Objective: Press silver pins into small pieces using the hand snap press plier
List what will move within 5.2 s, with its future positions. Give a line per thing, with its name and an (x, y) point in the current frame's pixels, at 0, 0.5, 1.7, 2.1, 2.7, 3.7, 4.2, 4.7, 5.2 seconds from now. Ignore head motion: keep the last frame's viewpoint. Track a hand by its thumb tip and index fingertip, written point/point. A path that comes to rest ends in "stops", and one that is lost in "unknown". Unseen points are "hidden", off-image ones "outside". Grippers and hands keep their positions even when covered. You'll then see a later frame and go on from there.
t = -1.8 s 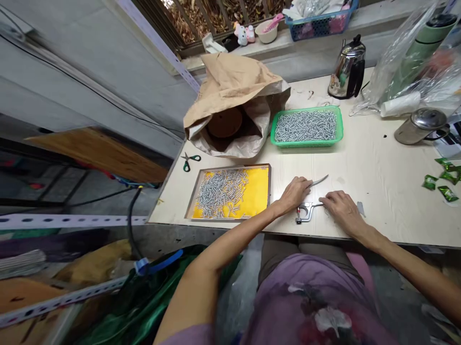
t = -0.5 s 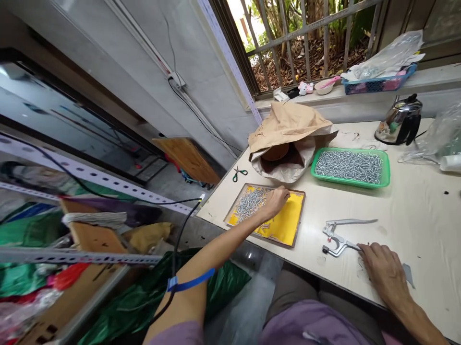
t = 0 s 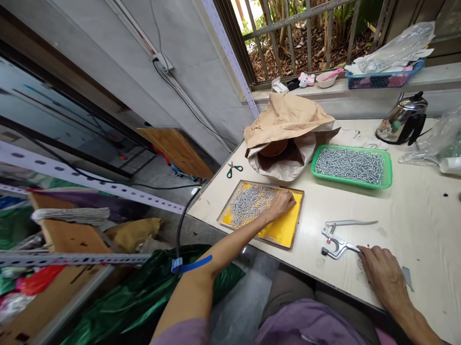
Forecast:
silver hand snap press plier: (341, 242) (340, 241) (338, 243) (340, 243) (353, 246) (333, 244) (336, 250) stops
small silver pin: hidden (318, 232) (327, 244) hidden hidden hidden hidden hidden hidden
left hand: (292, 201)/(292, 203) (312, 227)/(313, 229) (327, 248)/(321, 252) (331, 247)/(327, 245) (348, 252)/(349, 244) (318, 248)/(316, 250) (313, 209)/(313, 211) (297, 198)/(297, 199) (297, 202)/(300, 204)
right hand: (362, 253)/(356, 247) (364, 253)/(355, 249) (349, 252)/(350, 222) (353, 250)/(354, 238) (361, 250)/(360, 248) (348, 254)/(350, 260) (356, 255)/(356, 266) stops

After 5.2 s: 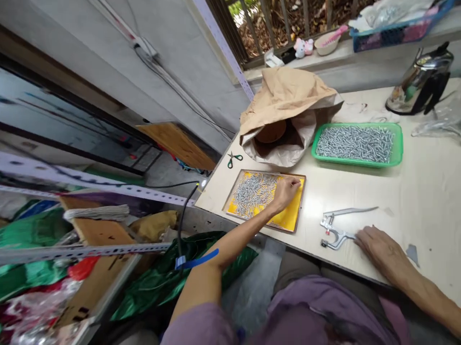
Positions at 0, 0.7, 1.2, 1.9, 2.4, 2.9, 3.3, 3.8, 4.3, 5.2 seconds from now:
silver hand snap press plier: (340, 232) (341, 232) (342, 232) (341, 233) (341, 233) (339, 233) (353, 236) (354, 236) (334, 234) (327, 225)
left hand: (299, 187)/(302, 189) (327, 236)/(322, 240) (332, 241)/(320, 242) (332, 246)/(321, 246) (331, 247)/(321, 248) (327, 237)/(319, 242) (348, 241)/(355, 220) (351, 240)/(346, 236) (363, 274)/(366, 247) (278, 192)/(279, 193)
right hand: (357, 238)/(361, 248) (361, 237)/(358, 245) (363, 238)/(358, 245) (364, 240)/(356, 246) (352, 245)/(351, 219) (351, 237)/(350, 219) (356, 241)/(355, 222) (363, 237)/(357, 242) (360, 214)/(359, 216) (319, 242)/(314, 245)

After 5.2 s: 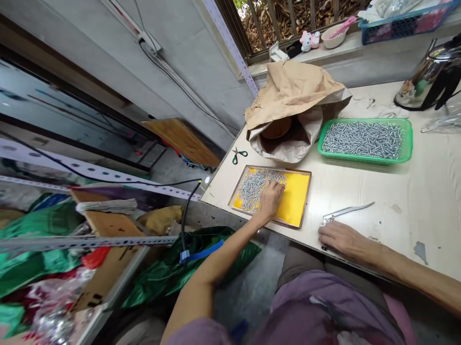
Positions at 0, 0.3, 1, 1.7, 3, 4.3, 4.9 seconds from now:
silver hand snap press plier: (333, 218) (334, 226) (341, 223) (356, 234) (358, 232) (355, 231) (363, 231)
small silver pin: hidden hidden (304, 205) (321, 225) (339, 236) (336, 239) hidden
left hand: (283, 186)/(284, 187) (282, 186)/(282, 188) (302, 204)/(302, 206) (328, 226)/(319, 224) (341, 239)/(337, 242) (337, 240)/(333, 245) (351, 235)/(358, 216)
right hand: (325, 235)/(319, 238) (339, 228)/(331, 229) (335, 230)/(332, 235) (345, 172)/(337, 175) (383, 242)/(371, 246) (367, 235)/(369, 221) (360, 233)/(360, 221)

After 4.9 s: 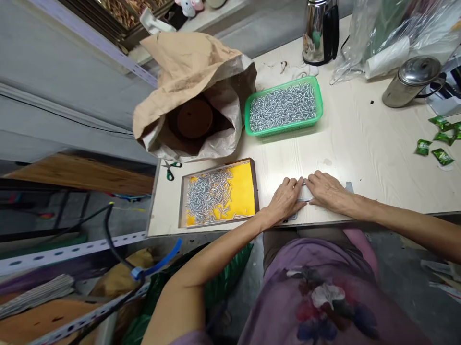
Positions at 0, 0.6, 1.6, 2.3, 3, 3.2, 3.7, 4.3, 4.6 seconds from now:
silver hand snap press plier: (305, 194) (303, 190) (282, 200) (282, 196) (291, 195) (291, 195) (291, 196) (294, 194) (305, 192)
left hand: (303, 200)/(304, 182) (303, 195)/(305, 180) (228, 180)/(233, 181) (229, 177)/(233, 180) (282, 204)/(280, 208) (280, 205)/(280, 209) (281, 207)/(281, 211) (293, 201)/(291, 191) (306, 199)/(306, 177)
right hand: (309, 195)/(306, 185) (308, 190)/(307, 180) (258, 161)/(256, 164) (293, 187)/(289, 189) (310, 197)/(308, 203) (311, 198)/(308, 203) (304, 200)/(293, 170) (307, 194)/(290, 179) (312, 198)/(305, 179)

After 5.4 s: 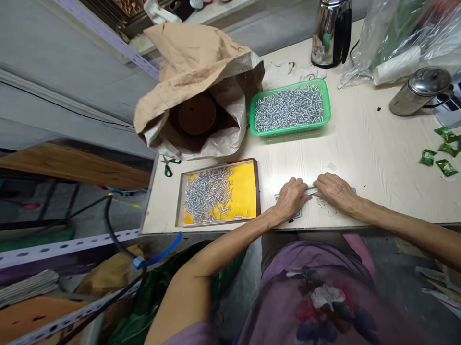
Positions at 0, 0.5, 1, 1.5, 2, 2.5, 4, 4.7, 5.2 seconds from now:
silver hand snap press plier: (310, 193) (290, 196) (290, 185) (291, 201) (294, 199) (295, 199) (295, 199) (308, 196) (291, 192)
left hand: (310, 196)/(305, 191) (331, 222)/(327, 199) (301, 210)/(306, 199) (227, 174)/(232, 176) (232, 171)/(234, 175) (289, 205)/(283, 210) (283, 209)/(284, 214) (307, 199)/(308, 191) (310, 207)/(315, 195)
right hand: (315, 190)/(314, 188) (306, 168)/(307, 169) (274, 206)/(276, 207) (269, 91)/(264, 96) (306, 202)/(304, 201) (322, 201)/(314, 206) (311, 201)/(304, 176) (313, 196)/(312, 193) (311, 193)/(308, 182)

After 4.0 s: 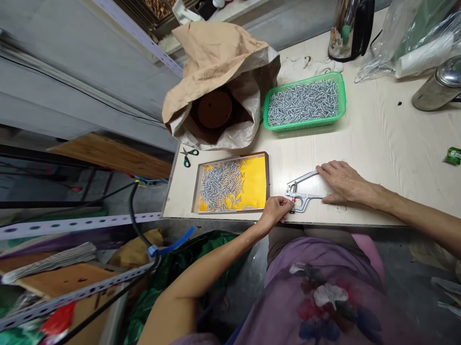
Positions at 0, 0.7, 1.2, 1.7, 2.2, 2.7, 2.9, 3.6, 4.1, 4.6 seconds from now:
silver hand snap press plier: (304, 194) (317, 192) (300, 187) (300, 191) (301, 197) stops
small silver pin: hidden hidden hidden hidden hidden (271, 187) (289, 199) (291, 203) stops
left hand: (291, 204)/(292, 208) (316, 195)/(318, 186) (318, 202)/(324, 192) (312, 205)/(322, 199) (243, 180)/(244, 183) (269, 189)/(270, 192) (289, 198)/(287, 201) (290, 204)/(290, 209) stops
right hand: (320, 197)/(314, 171) (322, 192)/(321, 189) (320, 188)/(317, 178) (289, 197)/(293, 200) (283, 147)/(281, 148) (305, 153)/(302, 153) (311, 200)/(311, 199) (313, 200)/(315, 205) (312, 203)/(305, 174) (316, 196)/(304, 180)

